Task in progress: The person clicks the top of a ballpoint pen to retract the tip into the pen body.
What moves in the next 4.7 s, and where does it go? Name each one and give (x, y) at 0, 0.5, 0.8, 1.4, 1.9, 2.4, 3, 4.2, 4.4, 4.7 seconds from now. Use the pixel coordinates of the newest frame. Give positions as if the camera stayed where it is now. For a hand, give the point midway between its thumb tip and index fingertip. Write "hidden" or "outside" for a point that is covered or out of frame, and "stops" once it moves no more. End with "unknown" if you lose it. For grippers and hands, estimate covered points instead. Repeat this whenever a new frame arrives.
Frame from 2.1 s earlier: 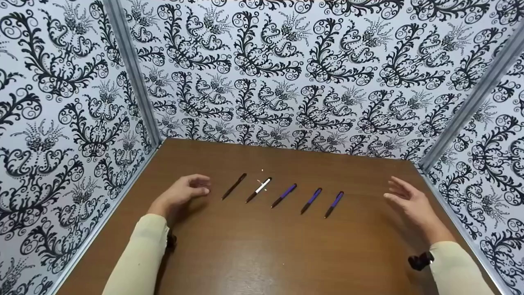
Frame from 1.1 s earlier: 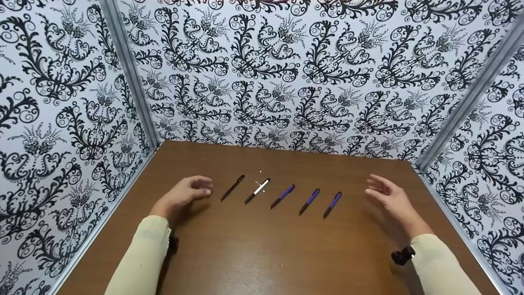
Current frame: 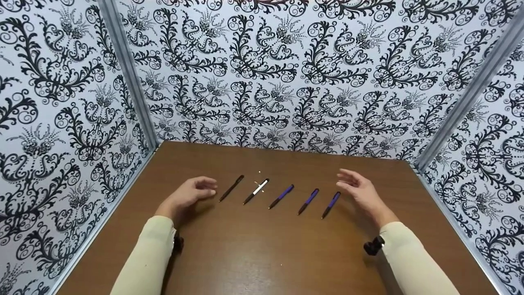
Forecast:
left hand: (217, 190) (219, 190) (219, 191) (221, 190) (222, 190) (224, 190) (225, 190) (230, 191) stops
right hand: (340, 178) (330, 176) (324, 176) (313, 175) (307, 173) (299, 171) (292, 172) (278, 172) stops

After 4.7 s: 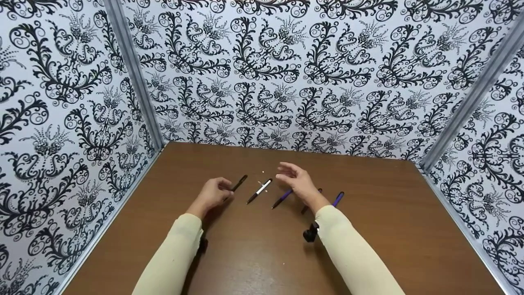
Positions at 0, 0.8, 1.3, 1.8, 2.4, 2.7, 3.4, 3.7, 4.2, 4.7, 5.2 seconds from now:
black ballpoint pen: (236, 187) (236, 187) (237, 188) (237, 185) (243, 180) (245, 178) (251, 176) (254, 177) stops
left hand: (234, 192) (234, 193) (235, 193) (235, 191) (240, 187) (241, 187) (246, 185) (248, 185) (251, 186) stops
right hand: (279, 172) (280, 172) (280, 172) (281, 172) (280, 169) (279, 166) (273, 167) (272, 166) stops

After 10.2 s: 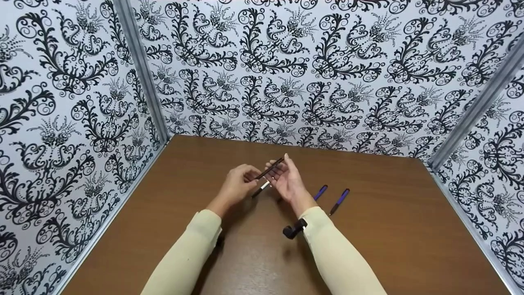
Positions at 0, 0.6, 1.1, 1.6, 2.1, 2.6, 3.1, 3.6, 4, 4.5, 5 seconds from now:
black ballpoint pen: (268, 170) (261, 168) (261, 168) (257, 169) (251, 171) (246, 175) (244, 179) stops
left hand: (260, 180) (256, 179) (255, 179) (252, 179) (246, 179) (242, 183) (240, 186) stops
right hand: (279, 160) (277, 164) (278, 168) (280, 171) (284, 170) (285, 170) (287, 171) stops

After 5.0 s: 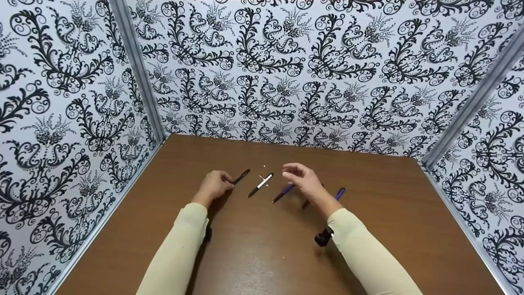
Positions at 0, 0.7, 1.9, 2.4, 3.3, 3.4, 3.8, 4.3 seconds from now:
white pen with black grip: (261, 185) (261, 185) (261, 185) (261, 185) (260, 183) (261, 182) (265, 179) (270, 176)
left hand: (234, 185) (252, 183) (262, 189) (260, 191) (257, 188) (257, 188) (261, 186) (267, 184)

